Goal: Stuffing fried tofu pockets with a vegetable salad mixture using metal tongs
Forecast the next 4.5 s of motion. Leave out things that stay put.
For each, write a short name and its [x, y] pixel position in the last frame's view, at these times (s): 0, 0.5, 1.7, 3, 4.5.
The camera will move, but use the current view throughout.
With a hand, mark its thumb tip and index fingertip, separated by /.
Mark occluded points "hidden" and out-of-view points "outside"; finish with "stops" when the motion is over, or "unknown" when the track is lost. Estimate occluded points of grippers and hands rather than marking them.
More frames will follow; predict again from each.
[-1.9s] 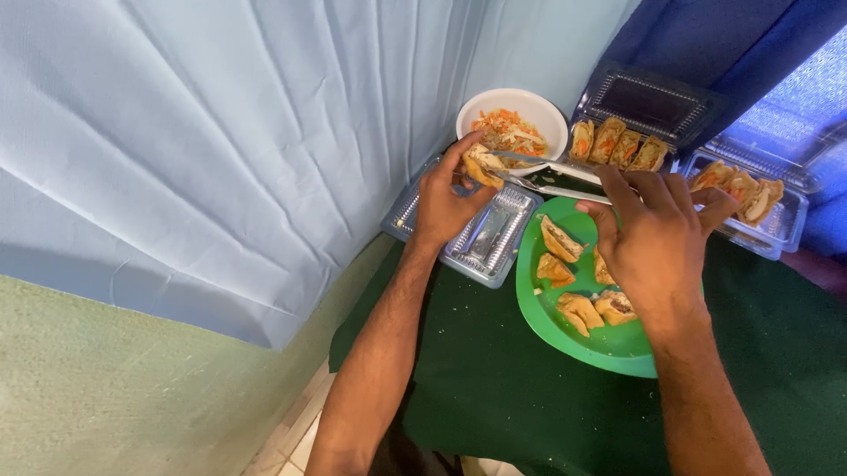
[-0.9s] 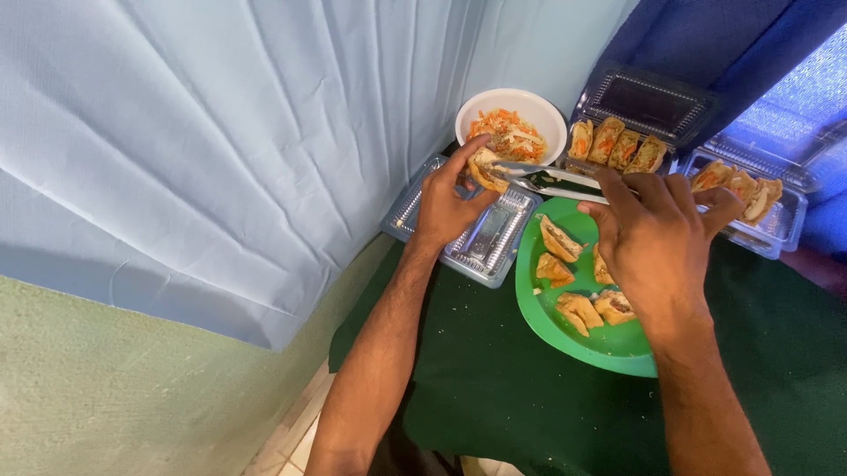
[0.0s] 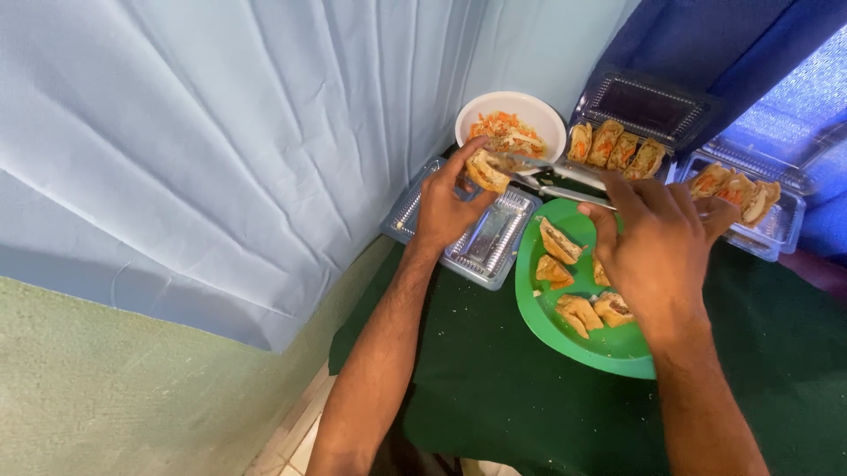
metal tongs: [562, 178] [567, 157] [540, 152] [569, 141] [565, 135]
fried tofu pocket: [486, 171] [453, 155] [459, 159] stops
left hand: [497, 191]/[485, 138] [469, 171]/[441, 131] stops
right hand: [595, 213]/[608, 179] [582, 177]/[601, 159] [567, 169]/[581, 151] [594, 157]/[605, 140] [574, 154]/[593, 129]

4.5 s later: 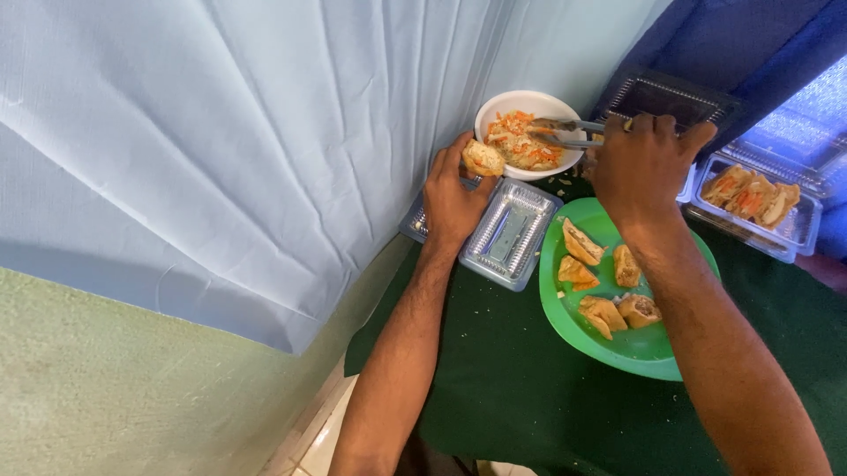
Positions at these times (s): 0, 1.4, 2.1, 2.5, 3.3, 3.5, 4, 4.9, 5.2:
metal tongs: [586, 135] [564, 167] [602, 148] [594, 139] [573, 143] [557, 156] [562, 158] [590, 201] [607, 192]
fried tofu pocket: [483, 159] [482, 161] [483, 159] [485, 159] [484, 159] [483, 158] [482, 156] [512, 164] [513, 167]
left hand: [491, 177]/[469, 133] [488, 179]/[473, 133] [489, 176]/[470, 132] [491, 176]/[472, 133] [489, 178]/[472, 134] [490, 177]/[473, 133] [489, 175]/[469, 132] [524, 184]/[501, 139] [527, 187]/[501, 143]
right hand: [596, 154]/[616, 130] [595, 189]/[605, 169] [636, 168]/[640, 137] [638, 139]/[624, 126] [609, 157]/[615, 145] [595, 171]/[599, 161] [590, 180]/[598, 162] [604, 239]/[632, 208] [620, 241]/[650, 211]

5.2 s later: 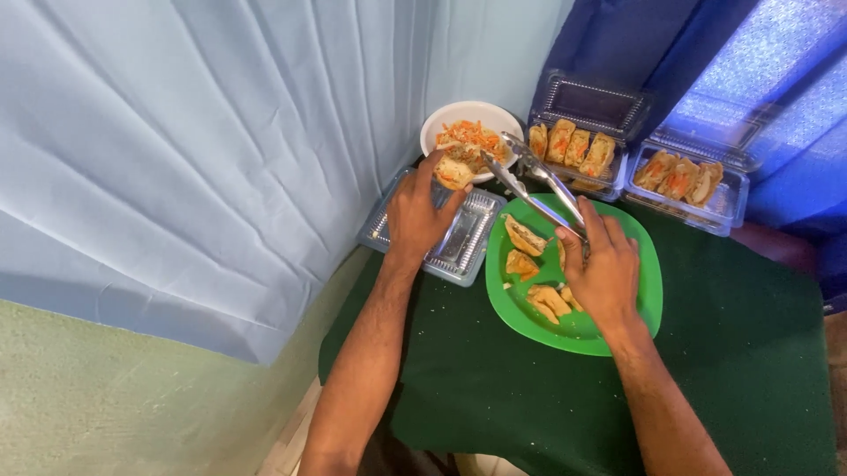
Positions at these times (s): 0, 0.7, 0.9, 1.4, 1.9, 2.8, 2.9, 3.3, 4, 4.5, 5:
metal tongs: [540, 188] [543, 191] [543, 191] [537, 193] [534, 196] [532, 198] [532, 198] [531, 200] [533, 199] [534, 169] [502, 144]
fried tofu pocket: [453, 173] [453, 174] [454, 174] [458, 174] [460, 175] [462, 175] [462, 176] [462, 177] [461, 176] [430, 169] [429, 169]
left hand: [468, 190]/[439, 152] [469, 190]/[439, 154] [472, 189]/[439, 154] [475, 190]/[444, 156] [476, 192]/[446, 154] [472, 196]/[446, 155] [471, 196]/[447, 155] [470, 197]/[447, 156] [469, 197]/[447, 156] [442, 185]/[415, 149] [440, 186]/[414, 148]
right hand: [557, 232]/[580, 201] [559, 236]/[580, 209] [560, 236]/[580, 209] [554, 238]/[572, 211] [549, 238]/[567, 214] [549, 239]/[566, 214] [548, 240]/[566, 214] [548, 240]/[565, 215] [551, 239]/[569, 214] [558, 197]/[578, 175] [523, 153]/[532, 141]

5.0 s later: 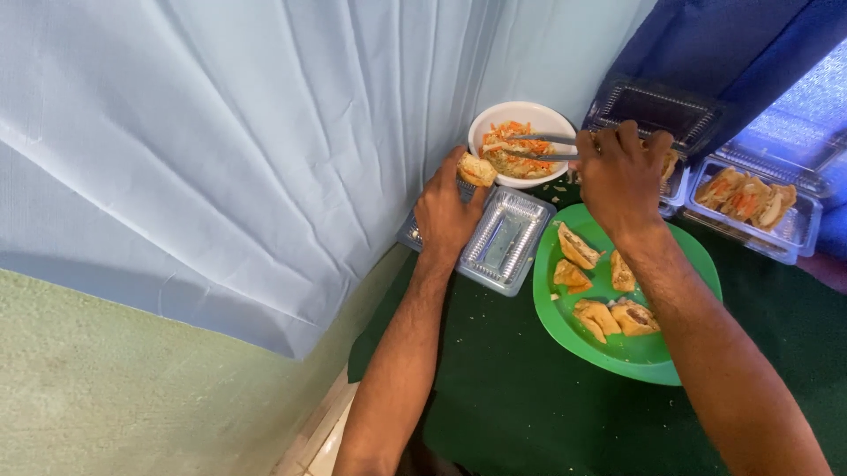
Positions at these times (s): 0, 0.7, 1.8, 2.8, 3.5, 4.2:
metal tongs: [556, 148] [563, 147] [535, 170] [580, 158] [584, 149] [575, 152]
right hand: [577, 159]/[590, 147] [595, 165]/[603, 153] [568, 181]/[582, 175] [608, 186]/[630, 166] [609, 170]/[622, 148] [605, 172]/[616, 178]

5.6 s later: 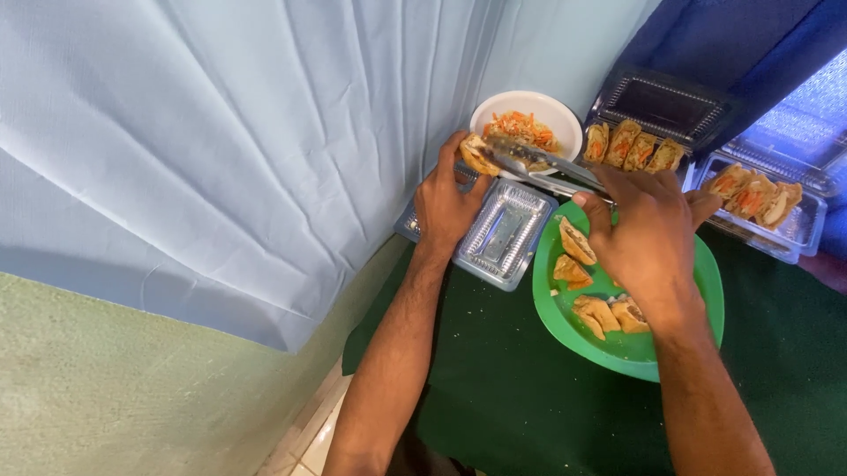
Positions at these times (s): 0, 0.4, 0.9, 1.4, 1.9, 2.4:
metal tongs: [556, 169] [566, 166] [561, 171] [585, 151] [579, 133] [577, 133]
right hand: [582, 199]/[593, 171] [594, 196]/[607, 172] [589, 201]/[603, 173] [618, 182]/[630, 170] [603, 157]/[616, 154] [603, 154]/[618, 159]

